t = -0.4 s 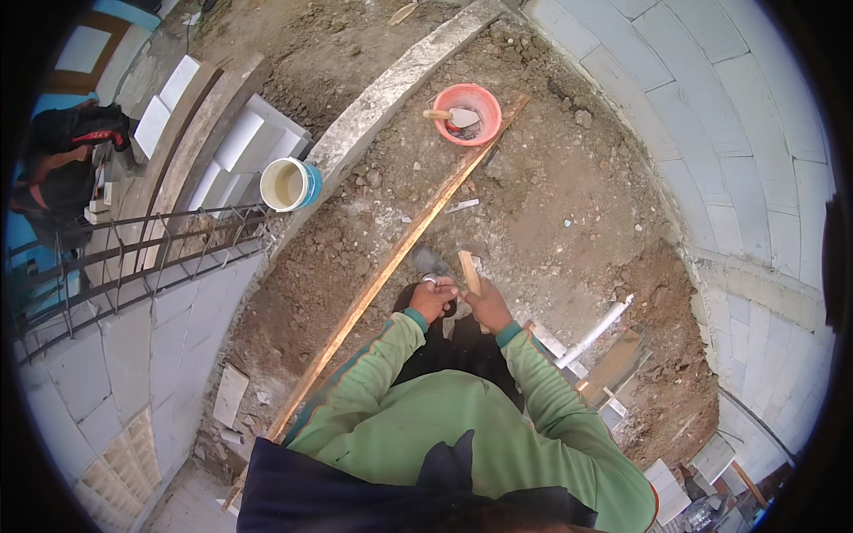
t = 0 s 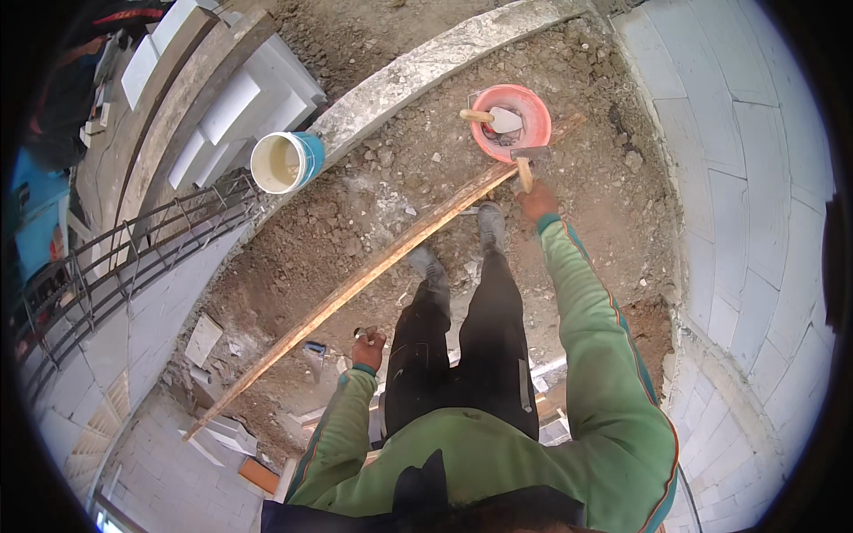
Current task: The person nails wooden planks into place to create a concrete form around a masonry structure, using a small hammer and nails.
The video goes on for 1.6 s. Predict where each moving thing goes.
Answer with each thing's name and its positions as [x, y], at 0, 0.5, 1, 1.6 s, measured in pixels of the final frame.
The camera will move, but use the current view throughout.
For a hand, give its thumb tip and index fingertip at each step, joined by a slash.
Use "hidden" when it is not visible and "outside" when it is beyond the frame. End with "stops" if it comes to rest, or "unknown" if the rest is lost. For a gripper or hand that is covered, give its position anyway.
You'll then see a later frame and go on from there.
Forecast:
trowel with wooden handle: [492, 119] [492, 119] [506, 161] [509, 147]
red tape measure: hidden hidden [494, 129] [531, 119]
left hand: [385, 337]/[377, 330] [460, 398]/[458, 398] [489, 403]/[490, 402] [509, 371]/[514, 366]
right hand: [519, 193]/[533, 187] [510, 116]/[503, 110] [493, 130]/[495, 115] [535, 102]/[528, 110]

